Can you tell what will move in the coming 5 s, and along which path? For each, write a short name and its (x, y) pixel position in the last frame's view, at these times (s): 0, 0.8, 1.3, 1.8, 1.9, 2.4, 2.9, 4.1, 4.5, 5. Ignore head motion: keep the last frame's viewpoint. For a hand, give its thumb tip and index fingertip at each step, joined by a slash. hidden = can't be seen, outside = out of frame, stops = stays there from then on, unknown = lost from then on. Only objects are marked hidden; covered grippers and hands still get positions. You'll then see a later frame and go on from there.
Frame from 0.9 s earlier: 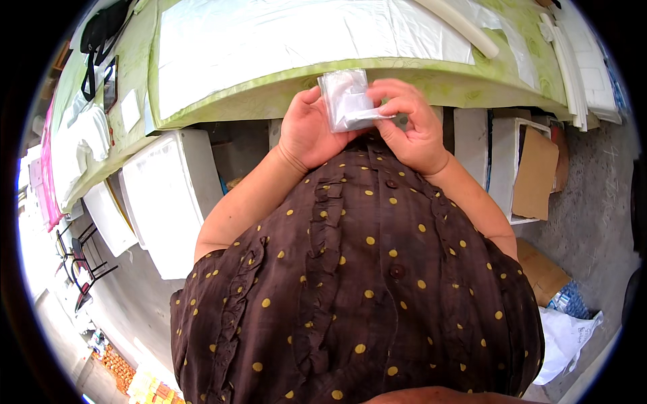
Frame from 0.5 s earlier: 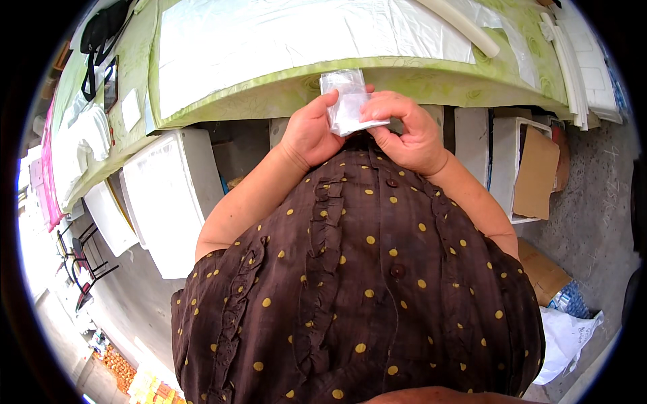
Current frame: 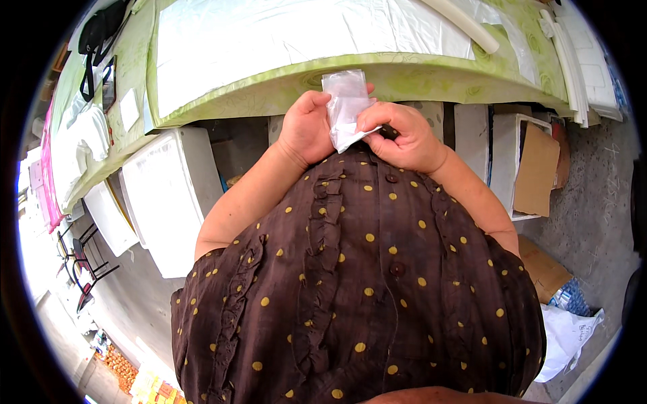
folded translucent white plastic bag: (348, 110) (347, 111) (344, 113) (346, 111) (344, 110) (345, 113) (347, 113) (363, 104) stops
left hand: (330, 92)/(362, 82) (322, 83)/(351, 69) (328, 85)/(361, 78) (333, 89)/(358, 76) (332, 90)/(358, 76) (333, 87)/(361, 77) (334, 87)/(360, 77) (352, 103)/(369, 93) (355, 119)/(373, 98) (365, 126)/(376, 103)
right hand: (366, 137)/(364, 129) (361, 117)/(365, 101) (361, 121)/(356, 107) (378, 126)/(361, 115) (375, 130)/(355, 121) (370, 142)/(353, 135) (372, 137)/(357, 132) (374, 105)/(378, 94) (371, 105)/(376, 96) (375, 90)/(378, 85)

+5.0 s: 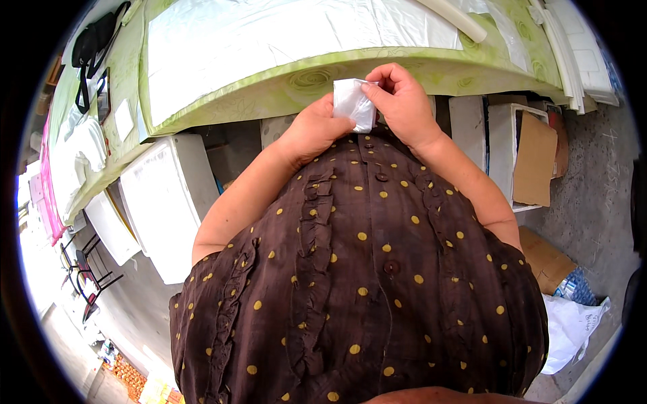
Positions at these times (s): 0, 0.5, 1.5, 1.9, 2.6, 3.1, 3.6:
folded translucent white plastic bag: (353, 104) (325, 76) (323, 82) (320, 90) (320, 83) (336, 66) (308, 66)
left hand: (355, 123)/(365, 100) (313, 69)/(330, 57) (311, 73)/(327, 60) (301, 65)/(323, 61) (293, 65)/(310, 56) (289, 75)/(287, 57) (285, 74)/(274, 53)
right hand: (362, 86)/(366, 81) (347, 96)/(356, 73) (344, 94)/(348, 99) (346, 95)/(347, 95) (336, 96)/(338, 98) (369, 71)/(369, 77) (344, 68)/(345, 75)

